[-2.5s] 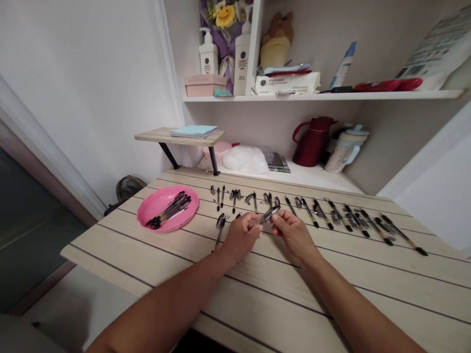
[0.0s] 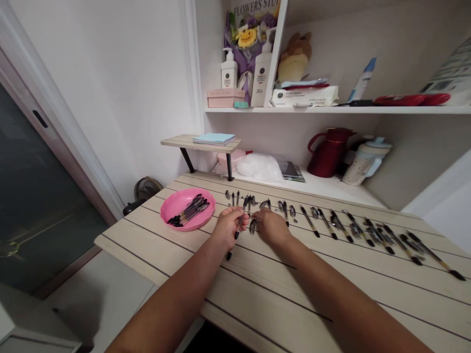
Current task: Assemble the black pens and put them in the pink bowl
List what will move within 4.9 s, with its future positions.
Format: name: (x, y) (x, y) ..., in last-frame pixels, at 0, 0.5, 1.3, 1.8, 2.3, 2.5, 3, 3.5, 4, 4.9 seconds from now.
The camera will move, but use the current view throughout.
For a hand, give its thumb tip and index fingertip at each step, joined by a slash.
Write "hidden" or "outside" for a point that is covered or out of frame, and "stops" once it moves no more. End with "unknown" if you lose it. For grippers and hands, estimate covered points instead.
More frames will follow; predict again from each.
black pen with clear barrel: (241, 221) (255, 233) (264, 234) (266, 233) (267, 232) stops
small silver pen tip: hidden (274, 216) (281, 217) stops
left hand: (245, 212)/(242, 210) (261, 227)/(259, 222) (269, 235)/(267, 229) stops
right hand: (262, 223)/(254, 221) (276, 215)/(274, 215) (284, 216)/(283, 216) (283, 215)/(285, 221) (281, 214)/(286, 224) (282, 214)/(287, 224) (282, 216)/(282, 220) (283, 217)/(280, 218) (282, 219)/(280, 219) (281, 220)/(280, 217)

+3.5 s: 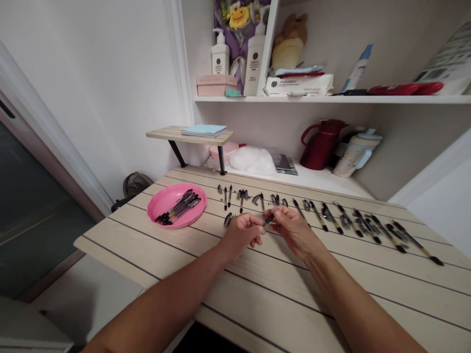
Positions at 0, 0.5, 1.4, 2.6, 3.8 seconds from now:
black pen with clear barrel: (261, 227) (261, 226) (260, 225) (236, 209) (258, 215)
clear and black pen cap: hidden hidden hidden (248, 218) (271, 199)
small silver pen tip: (274, 214) (276, 212) (275, 213) (241, 193) hidden
left hand: (265, 230)/(261, 226) (265, 230)/(261, 226) (263, 231)/(260, 226) (239, 211)/(236, 205) (259, 223)/(257, 218)
right hand: (275, 212)/(273, 214) (274, 214)/(272, 214) (273, 215)/(273, 212) (251, 222)/(251, 222) (267, 201)/(273, 206)

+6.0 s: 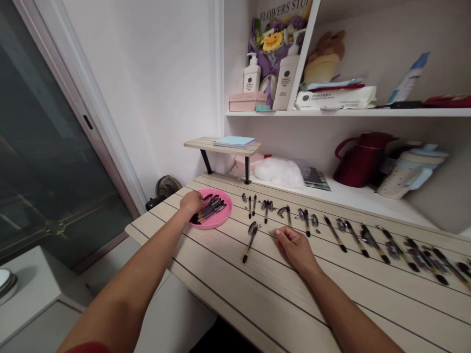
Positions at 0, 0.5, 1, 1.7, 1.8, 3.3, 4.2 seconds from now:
black pen with clear barrel: (249, 245) (249, 245) (253, 246) (250, 231) (261, 232) (295, 237) (298, 235)
small silver pen tip: (260, 226) (260, 226) (260, 226) (263, 225) (271, 221) (305, 227) (306, 228)
left hand: (202, 204)/(203, 204) (218, 200)/(220, 201) (259, 240)/(253, 231) (257, 223)/(254, 223) (271, 221)/(267, 218) (293, 242)/(295, 237) (294, 240)/(296, 238)
right hand: (276, 232)/(277, 241) (277, 231)/(277, 240) (276, 232)/(275, 236) (267, 230)/(263, 230) (276, 227)/(273, 224) (307, 227)/(308, 218) (307, 225)/(303, 229)

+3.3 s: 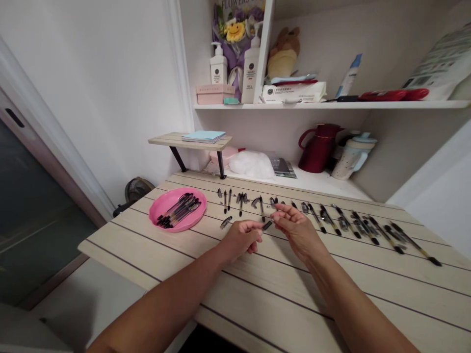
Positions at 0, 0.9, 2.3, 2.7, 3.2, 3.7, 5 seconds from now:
black pen with clear barrel: (259, 230) (260, 228) (260, 228) (259, 228) (222, 197) (221, 205) (249, 216)
clear and black pen cap: (226, 222) (226, 222) (226, 222) (226, 222) (226, 222) (231, 219) (260, 207)
small silver pen tip: (272, 217) (273, 217) (274, 218) (272, 217) (227, 182) (226, 186) hidden
left hand: (263, 233)/(265, 227) (264, 231)/(266, 228) (263, 232)/(265, 228) (262, 233)/(265, 228) (226, 199)/(226, 194) (224, 200)/(224, 196) (248, 222)/(251, 219)
right hand: (274, 216)/(275, 207) (274, 215)/(271, 219) (273, 217)/(271, 217) (273, 216)/(270, 216) (250, 217)/(251, 220) (236, 221)/(233, 221) (256, 208)/(260, 216)

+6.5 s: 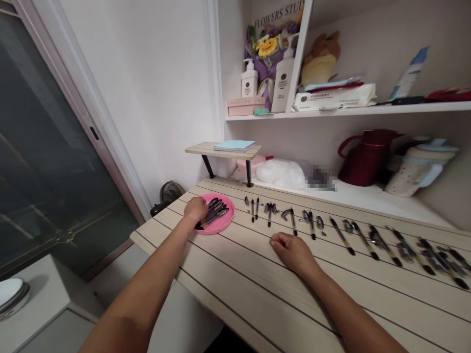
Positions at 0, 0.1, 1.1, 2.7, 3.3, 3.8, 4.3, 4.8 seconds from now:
black pen with clear barrel: (252, 210) (252, 210) (253, 196) (250, 195) (233, 191) (270, 224) (294, 236) (292, 236)
small silver pen tip: (249, 213) (249, 213) hidden hidden hidden (288, 200) (313, 219) (308, 221)
left hand: (207, 207)/(208, 204) (214, 203)/(216, 200) (257, 187)/(257, 188) (251, 209)/(254, 207) (237, 192)/(239, 194) (273, 219)/(277, 222) (295, 241)/(300, 249) (293, 241)/(299, 249)
right hand: (274, 244)/(274, 249) (275, 243)/(274, 249) (271, 234)/(272, 241) (253, 201)/(254, 205) (247, 211)/(246, 211) (288, 199)/(287, 200) (317, 216)/(314, 218) (309, 220)/(307, 224)

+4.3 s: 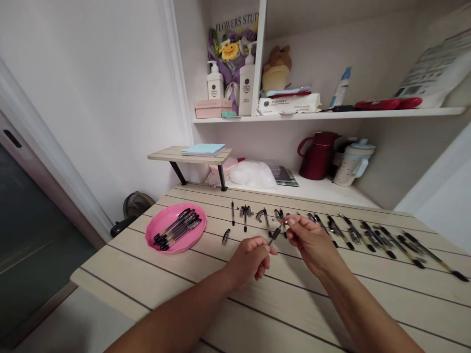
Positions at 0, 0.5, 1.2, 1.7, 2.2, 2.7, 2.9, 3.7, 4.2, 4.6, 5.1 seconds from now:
black pen with clear barrel: (269, 243) (267, 243) (266, 241) (265, 245) (265, 244) (265, 242) (263, 241) (218, 204) (228, 213) (258, 236) (262, 235)
clear and black pen cap: (226, 236) (226, 236) (226, 236) (226, 236) (226, 236) (226, 236) (226, 236) (226, 238) (237, 232) (294, 219) (285, 222)
small silver pen tip: (285, 223) (281, 225) (282, 223) (278, 232) (279, 230) (279, 227) (277, 225) (219, 186) (236, 195) (273, 225) hidden
left hand: (270, 248)/(275, 256) (269, 249)/(275, 255) (267, 246)/(273, 251) (269, 251)/(277, 238) (267, 249)/(275, 237) (267, 249)/(275, 237) (265, 246)/(273, 235) (219, 205)/(221, 198) (232, 212)/(234, 206) (261, 240)/(268, 236) (261, 240)/(268, 236)
right hand: (288, 219)/(285, 221) (281, 225)/(280, 228) (288, 220)/(274, 220) (277, 229)/(277, 233) (280, 227)/(277, 230) (281, 228)/(275, 225) (278, 224)/(274, 226) (230, 232)/(229, 231) (238, 238)/(240, 243) (296, 218)/(295, 219) (284, 222)/(282, 221)

